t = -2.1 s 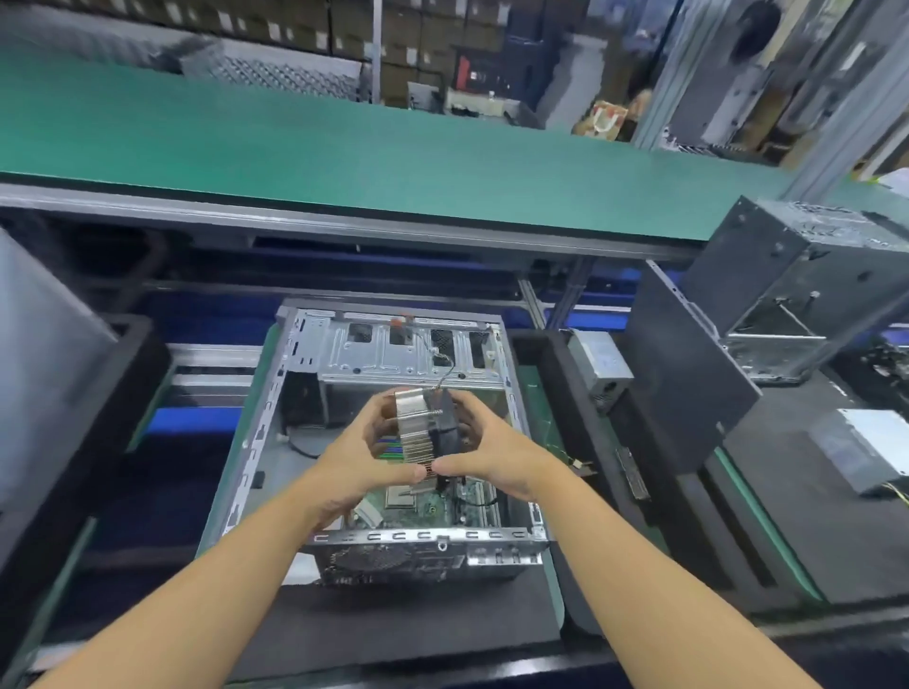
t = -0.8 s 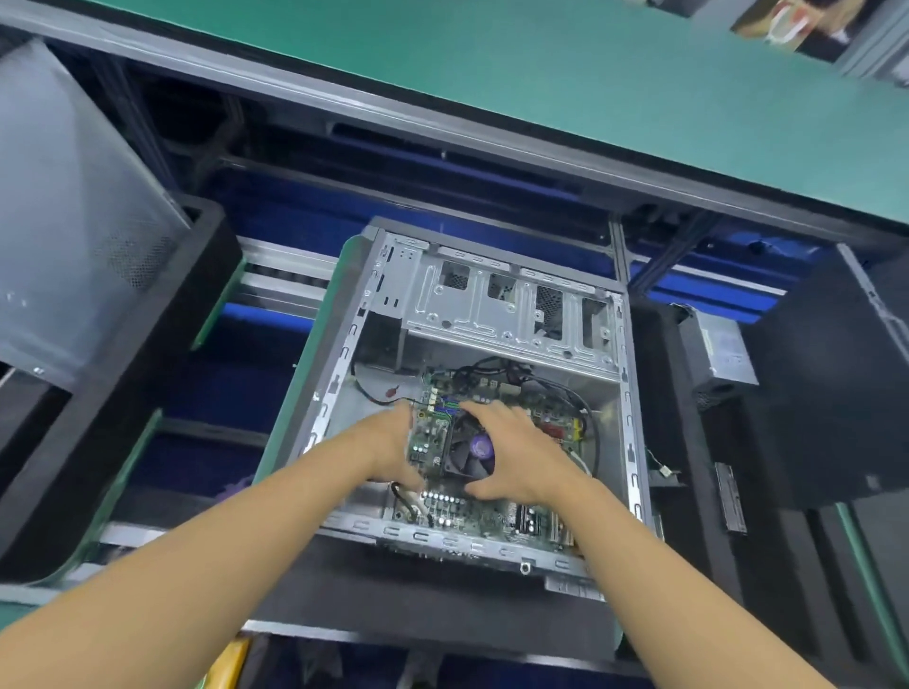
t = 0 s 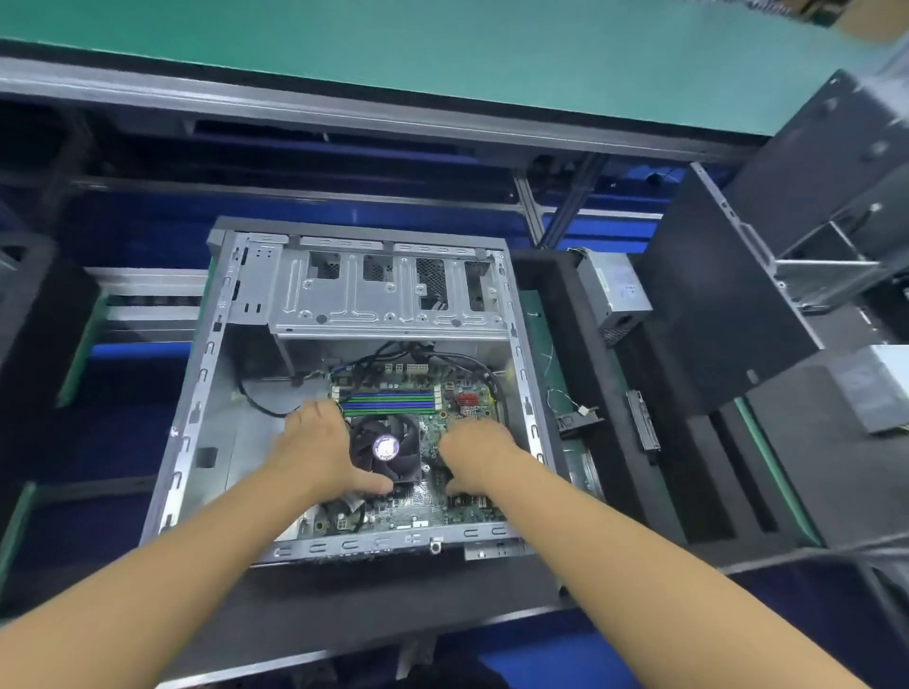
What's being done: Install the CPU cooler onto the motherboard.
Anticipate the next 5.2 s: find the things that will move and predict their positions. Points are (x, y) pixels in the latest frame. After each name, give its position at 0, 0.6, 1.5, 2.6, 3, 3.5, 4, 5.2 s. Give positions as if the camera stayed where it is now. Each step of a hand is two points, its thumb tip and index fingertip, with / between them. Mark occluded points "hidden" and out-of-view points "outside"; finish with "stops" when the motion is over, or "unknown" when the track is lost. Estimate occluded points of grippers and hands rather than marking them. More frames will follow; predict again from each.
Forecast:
thin black cable: (260, 408) (260, 408) (260, 408) (298, 404) (304, 392) (308, 414) (310, 417) (316, 419)
left hand: (395, 485)/(338, 416) (369, 485)/(368, 431) (401, 486)/(400, 406) (277, 407)/(277, 375) (303, 395)/(303, 400) (310, 438)/(317, 425) (318, 440)/(321, 428) (317, 433)/(319, 428)
right hand: (448, 488)/(466, 465) (476, 429)/(469, 400) (444, 411)/(423, 394) (361, 482)/(350, 402) stops

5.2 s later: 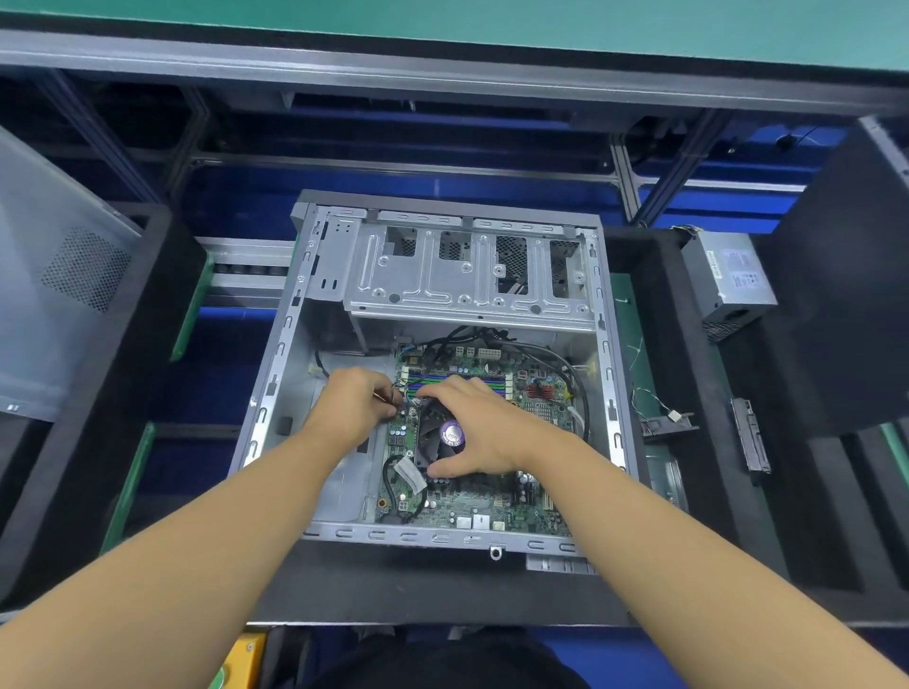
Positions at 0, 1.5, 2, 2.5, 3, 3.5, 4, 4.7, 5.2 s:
thin black cable: (386, 398) (388, 402) (386, 399) (325, 371) (327, 374) (325, 371) (324, 372) (322, 374) (339, 396)
left hand: (387, 412)/(389, 407) (380, 412)/(386, 412) (383, 418)/(396, 401) (384, 417)/(394, 396) (380, 404)/(398, 384) (383, 408)/(394, 393) (389, 410)/(396, 398) (370, 407)/(384, 399) (410, 451)/(398, 456)

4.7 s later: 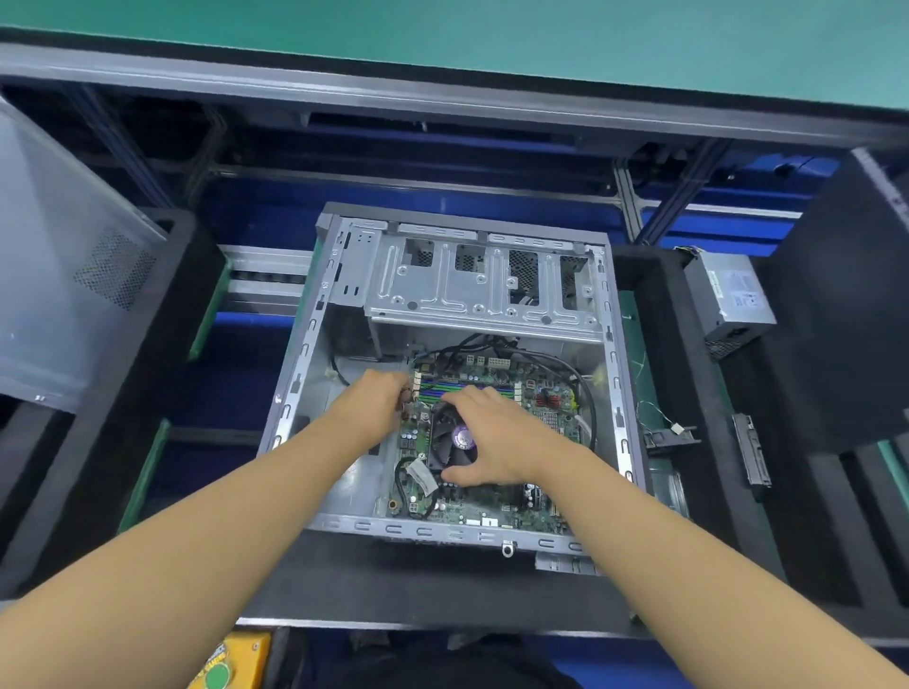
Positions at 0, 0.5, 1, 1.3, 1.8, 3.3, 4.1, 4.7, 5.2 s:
black corded electric screwdriver: hidden hidden hidden hidden outside outside outside (495, 254) (579, 235)
thin black cable: (341, 376) (357, 388) stops
left hand: (385, 411)/(398, 404) (423, 454)/(411, 458) (406, 435)/(412, 420) (291, 394)/(300, 411) outside outside unknown
right hand: (441, 473)/(444, 391) (441, 473)/(443, 392) (437, 429)/(449, 356) (308, 431)/(300, 439) (71, 654)/(58, 660) outside outside (414, 163)/(452, 166) (537, 181)/(566, 183)

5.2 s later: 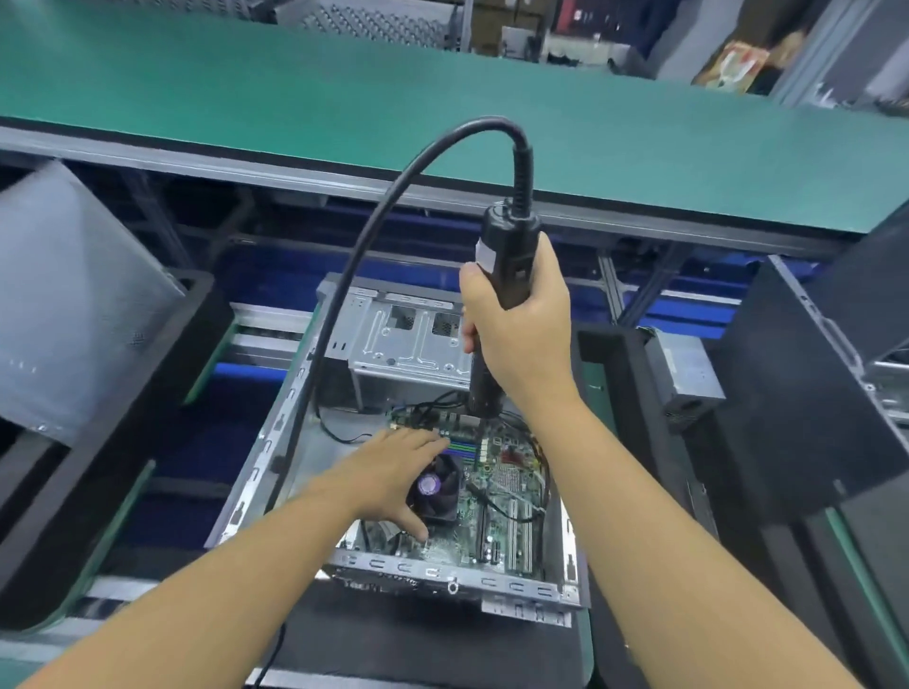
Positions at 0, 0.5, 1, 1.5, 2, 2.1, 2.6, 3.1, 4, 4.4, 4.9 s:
black corded electric screwdriver: (500, 305) (520, 329) (523, 330) (530, 339) (542, 341) (543, 343) (541, 328) (536, 328) (518, 343) (507, 351) (498, 342)
left hand: (430, 540)/(445, 435) (427, 526)/(444, 457) (429, 526)/(450, 453) (427, 532)/(465, 450) (434, 536)/(466, 459) (432, 534)/(471, 456) (428, 530)/(468, 460) (427, 529)/(460, 464) (427, 528)/(450, 465) (425, 526)/(449, 465) (425, 524)/(442, 465)
right hand: (466, 266)/(488, 268) (494, 298)/(507, 305) (497, 297)/(510, 307) (506, 307)/(523, 315) (521, 321)/(537, 327) (523, 322)/(540, 329) (515, 300)/(527, 308) (511, 299)/(522, 306) (482, 320)/(497, 315) (471, 330)/(486, 332) (466, 324)/(476, 328)

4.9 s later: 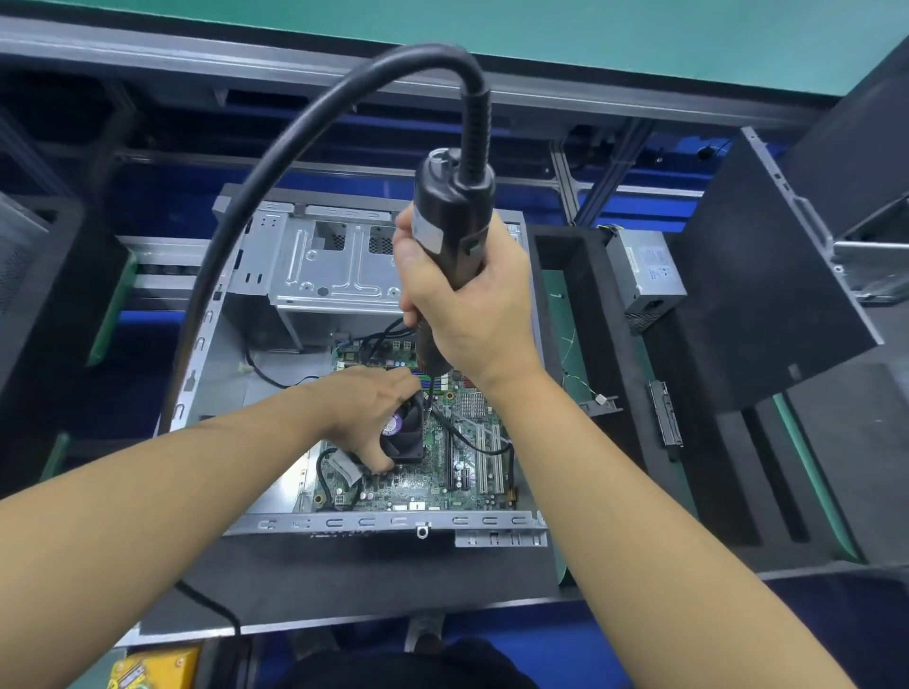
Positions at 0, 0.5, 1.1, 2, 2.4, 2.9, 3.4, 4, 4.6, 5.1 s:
black corded electric screwdriver: (447, 256) (470, 261) (489, 255) (471, 260) (483, 236) (467, 258) (460, 260) (465, 239) (323, 262) (347, 279)
left hand: (389, 464)/(401, 401) (390, 464)/(411, 395) (389, 465)/(404, 398) (391, 466)/(408, 395) (389, 466)/(403, 400) (391, 468)/(405, 400) (388, 466)/(400, 402) (393, 472)/(410, 393) (336, 425)/(362, 368) (363, 421)/(380, 396)
right hand: (402, 234)/(417, 240) (419, 230)/(438, 240) (454, 230)/(462, 244) (426, 230)/(445, 236) (445, 204)/(454, 212) (419, 232)/(440, 231) (414, 234)/(435, 238) (414, 206)/(437, 224) (251, 228)/(275, 226) (290, 245)/(303, 241)

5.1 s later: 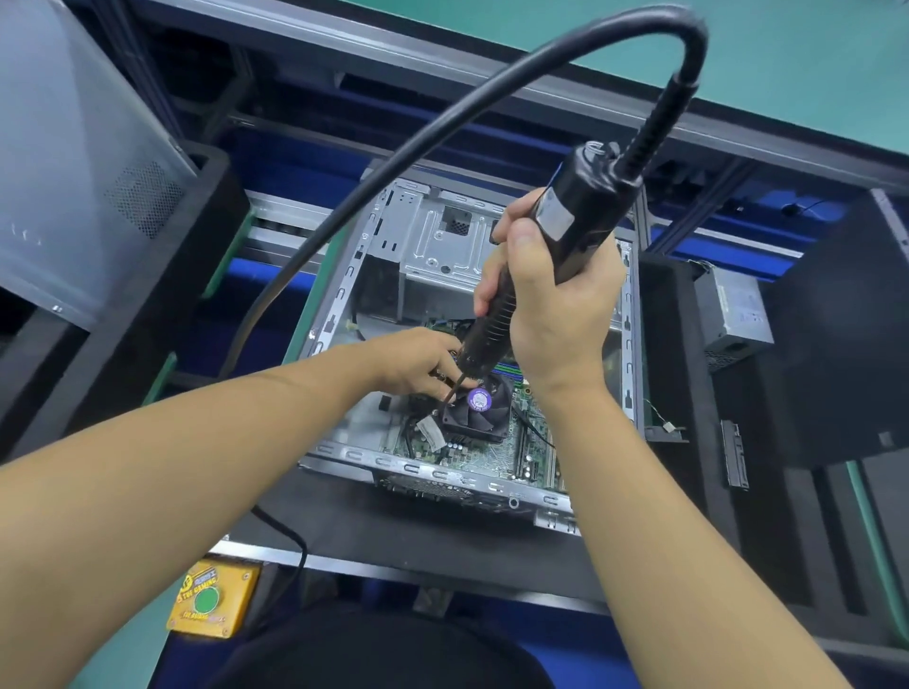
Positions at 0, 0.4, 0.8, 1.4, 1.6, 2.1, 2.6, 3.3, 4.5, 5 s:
black corded electric screwdriver: (543, 256) (535, 261) (519, 287) (497, 282) (492, 280) (480, 274) (478, 282) (602, 222) (653, 283) (633, 273)
left hand: (455, 395)/(471, 377) (453, 401)/(475, 379) (448, 396)/(450, 385) (449, 396)/(453, 387) (447, 396)/(450, 390) (447, 395)/(450, 384) (449, 399)/(451, 386) (416, 354)/(425, 367) (500, 449)/(506, 383) (499, 447)/(502, 385)
right hand: (511, 217)/(507, 217) (506, 227)/(505, 224) (478, 258)/(487, 269) (446, 262)/(461, 265) (443, 263)/(455, 271) (433, 259)/(447, 267) (429, 267)/(445, 265) (562, 176)/(567, 168) (680, 251)/(641, 235) (649, 244)/(625, 219)

